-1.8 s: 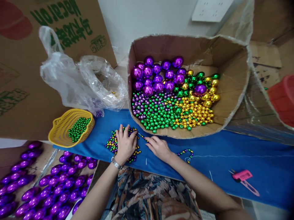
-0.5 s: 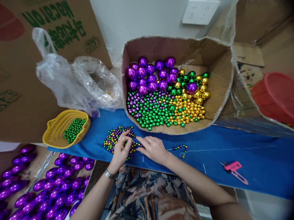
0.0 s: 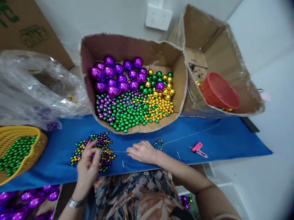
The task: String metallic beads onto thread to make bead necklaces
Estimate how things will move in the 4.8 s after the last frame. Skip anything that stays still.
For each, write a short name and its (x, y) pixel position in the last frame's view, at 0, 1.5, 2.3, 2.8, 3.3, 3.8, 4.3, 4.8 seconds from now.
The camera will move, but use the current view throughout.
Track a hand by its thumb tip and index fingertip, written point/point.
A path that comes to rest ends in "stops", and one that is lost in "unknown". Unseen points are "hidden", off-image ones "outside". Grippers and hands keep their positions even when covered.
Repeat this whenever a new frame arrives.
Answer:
long beading needle: (117, 152) (118, 146) (123, 150) (124, 150) (122, 147) (121, 144) stops
left hand: (100, 150)/(100, 152) (119, 162)/(114, 146) (118, 164)/(119, 154) (117, 158)/(117, 150) (116, 154)/(117, 146) (111, 147)/(116, 138) stops
right hand: (130, 154)/(131, 151) (125, 151)/(121, 147) (133, 154)/(128, 150) (133, 154)/(128, 151) (130, 151)/(125, 148) stops

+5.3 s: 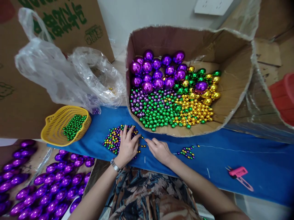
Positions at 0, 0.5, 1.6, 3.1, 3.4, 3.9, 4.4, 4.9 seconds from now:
long beading needle: (143, 138) (141, 135) (141, 135) (141, 145) (141, 145) (143, 144) (142, 145) (148, 147)
left hand: (136, 140)/(141, 135) (133, 135)/(136, 129) (130, 137)/(134, 133) (133, 147)/(136, 142) (133, 147)/(137, 142) (134, 146)/(137, 141) (134, 146)/(137, 142) (138, 151)/(141, 145)
right hand: (149, 145)/(145, 140) (147, 140)/(143, 135) (147, 142)/(144, 136) (150, 150)/(146, 146) (150, 150)/(145, 146) (151, 150)/(147, 145) (152, 150)/(147, 146) (158, 153)/(153, 149)

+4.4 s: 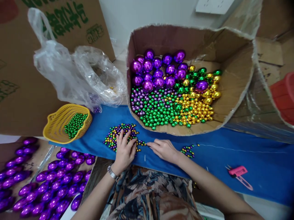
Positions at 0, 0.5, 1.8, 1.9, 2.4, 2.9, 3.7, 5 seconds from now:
long beading needle: (142, 143) (148, 145) (140, 140) (140, 140) (138, 139) (139, 139) (140, 141) (142, 136)
left hand: (135, 144)/(137, 140) (138, 149)/(142, 143) (135, 144)/(138, 138) (135, 144)/(137, 138) (131, 141)/(133, 135) (134, 141)/(137, 136) (136, 140)/(136, 136) (136, 137)/(138, 132)
right hand: (152, 148)/(147, 144) (158, 152)/(153, 147) (147, 146)/(143, 140) (146, 145)/(143, 140) (145, 145)/(142, 140) (143, 146)/(142, 138) (144, 150)/(143, 140) (147, 145)/(145, 138)

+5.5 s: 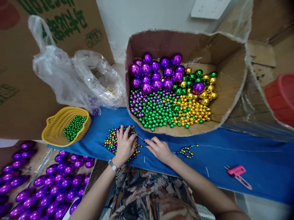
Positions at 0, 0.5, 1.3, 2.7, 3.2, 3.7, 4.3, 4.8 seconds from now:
long beading needle: (141, 138) (140, 137) (138, 143) (138, 143) (136, 152) (202, 178) hidden hidden
thread strung with small metallic beads: (186, 151) (186, 151) (186, 151) (190, 155) (188, 166) (184, 182) outside outside
left hand: (135, 139)/(137, 135) (135, 140)/(137, 136) (131, 142)/(134, 138) (138, 145)/(138, 146) (131, 148)/(132, 151) (161, 158)/(161, 147) outside/(284, 170) (208, 159)/(201, 158)
right hand: (147, 146)/(145, 140) (145, 145)/(143, 138) (144, 150)/(141, 144) (142, 153)/(141, 141) (177, 154)/(171, 151) unknown

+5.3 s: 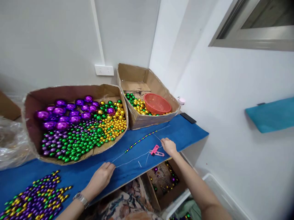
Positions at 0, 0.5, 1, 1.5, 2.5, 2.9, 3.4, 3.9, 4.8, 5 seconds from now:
long beading needle: (157, 137) (153, 138) (151, 139) (149, 142) (142, 148) (136, 150) (131, 154) (121, 164) (118, 165) (118, 166)
left hand: (114, 168)/(114, 171) (114, 169)/(114, 172) (114, 169)/(114, 172) (114, 170)/(114, 172) (114, 170)/(114, 173) (113, 171)/(114, 173) (110, 171)/(111, 173) (108, 174)/(109, 175) (105, 175)/(110, 173) (105, 175)/(110, 172)
right hand: (161, 141)/(161, 142) (157, 141)/(157, 142) (155, 143)/(155, 145) (153, 146)/(153, 147) (148, 151)/(148, 153) (144, 155)/(144, 157) (139, 159)/(139, 161) (130, 166)/(130, 168) (128, 169)/(126, 169) (128, 170)/(126, 169)

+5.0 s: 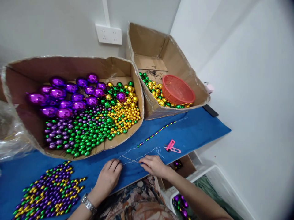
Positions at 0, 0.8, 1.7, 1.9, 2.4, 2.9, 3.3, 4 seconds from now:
long beading needle: (131, 159) (133, 160) (126, 154) (127, 152) (130, 149) (131, 157) (131, 160) (130, 166)
left hand: (119, 169)/(123, 166) (115, 168)/(120, 166) (111, 121)/(109, 117) (116, 122)/(116, 118) (110, 122)/(113, 121) (129, 128)/(129, 132) (130, 126)/(129, 129) (165, 142)/(166, 142)
right hand: (142, 166)/(139, 163) (145, 164)/(146, 164) (136, 162)/(134, 164) (137, 160)/(133, 161) (140, 159)/(137, 160) (142, 167)/(139, 168) (142, 170)/(139, 171) (139, 175)/(136, 175)

